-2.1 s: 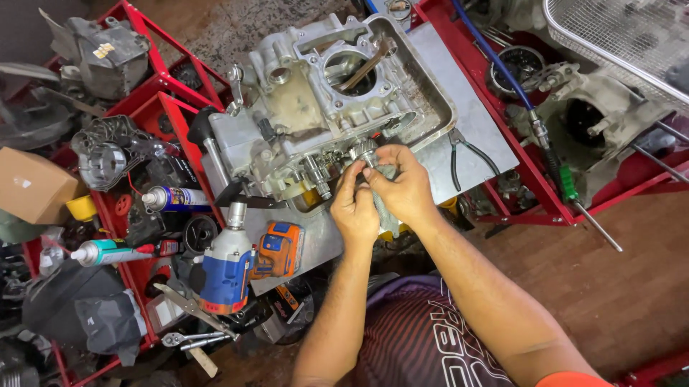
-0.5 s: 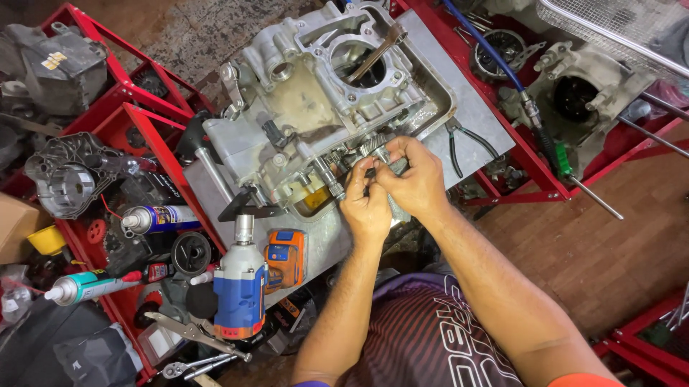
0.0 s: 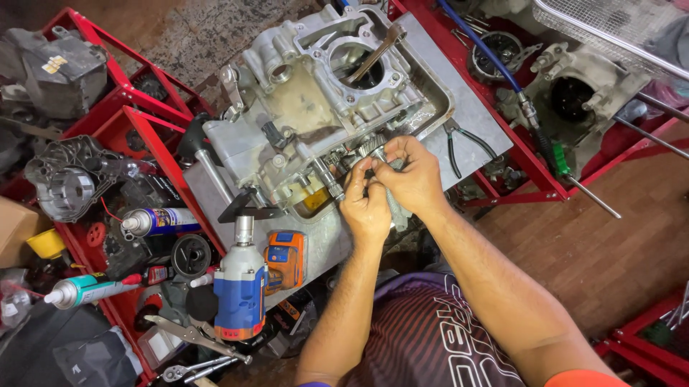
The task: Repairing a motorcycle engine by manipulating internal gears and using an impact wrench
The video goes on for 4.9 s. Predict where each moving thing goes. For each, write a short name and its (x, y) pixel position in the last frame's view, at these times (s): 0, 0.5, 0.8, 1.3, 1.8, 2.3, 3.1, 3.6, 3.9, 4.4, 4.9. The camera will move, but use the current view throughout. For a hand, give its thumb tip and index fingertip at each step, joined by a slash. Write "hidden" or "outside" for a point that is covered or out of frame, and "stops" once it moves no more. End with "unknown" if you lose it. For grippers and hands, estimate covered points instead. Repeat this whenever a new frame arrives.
left hand: (374, 179)/(370, 160) (371, 180)/(366, 160) (363, 171)/(355, 154) (366, 160)/(365, 151) (367, 159)/(368, 148) (364, 157)/(363, 149) (369, 156)/(366, 152) (370, 157)/(369, 152) (370, 159)/(367, 152) (367, 163)/(359, 162) (383, 159)/(376, 149)
right hand: (377, 163)/(386, 149) (373, 164)/(386, 149) (370, 160)/(383, 151) (372, 158)/(388, 152) (371, 158)/(394, 144) (369, 156)/(393, 141) (366, 162)/(391, 146) (367, 161)/(392, 146) (370, 161)/(393, 146) (378, 165)/(391, 146) (392, 162)/(394, 144)

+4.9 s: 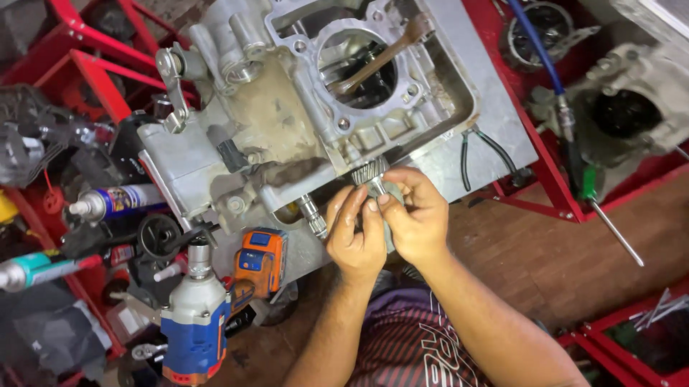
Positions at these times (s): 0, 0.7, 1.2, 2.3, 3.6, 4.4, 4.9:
grey cloth rag: (388, 220) (388, 220) (388, 220) (388, 220) (388, 220) (388, 220) (409, 210)
small metal nut: hidden hidden hidden hidden hidden (384, 253) (529, 288)
left hand: (371, 200)/(362, 188) (364, 208)/(361, 197) (369, 210)/(363, 200) (371, 203)/(361, 195) (351, 227)/(341, 209) (347, 243)/(356, 207) (403, 226)/(405, 199)
right hand: (383, 195)/(388, 174) (379, 189)/(376, 184) (396, 199)/(387, 192) (397, 191)/(391, 177) (415, 193)/(415, 190) (385, 260)/(383, 245) (531, 294)/(534, 286)

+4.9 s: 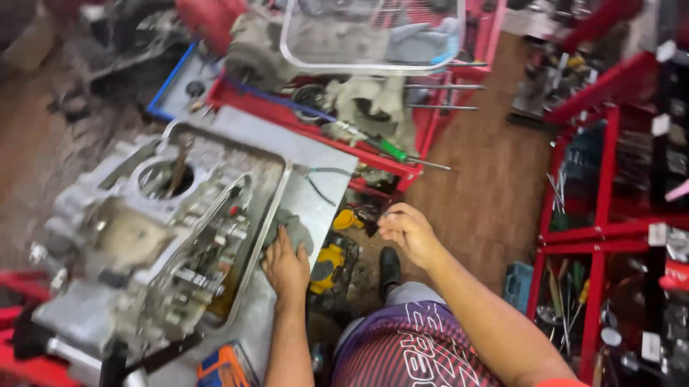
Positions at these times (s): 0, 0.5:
grey cloth rag: (289, 231) (295, 213)
small metal nut: (385, 216) (537, 186)
left hand: (301, 248)/(284, 227) (280, 225)/(278, 234)
right hand: (388, 218)/(388, 214) (541, 186)/(538, 187)

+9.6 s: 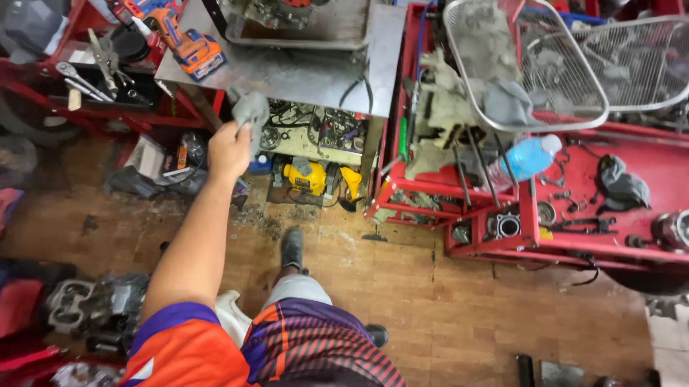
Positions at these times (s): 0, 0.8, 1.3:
grey cloth rag: (250, 111) (294, 45) (282, 9)
yellow and black screwdriver: hidden (334, 76) (277, 22)
left hand: (252, 126)/(250, 132) (276, 40)/(280, 32) (256, 7)/(271, 15)

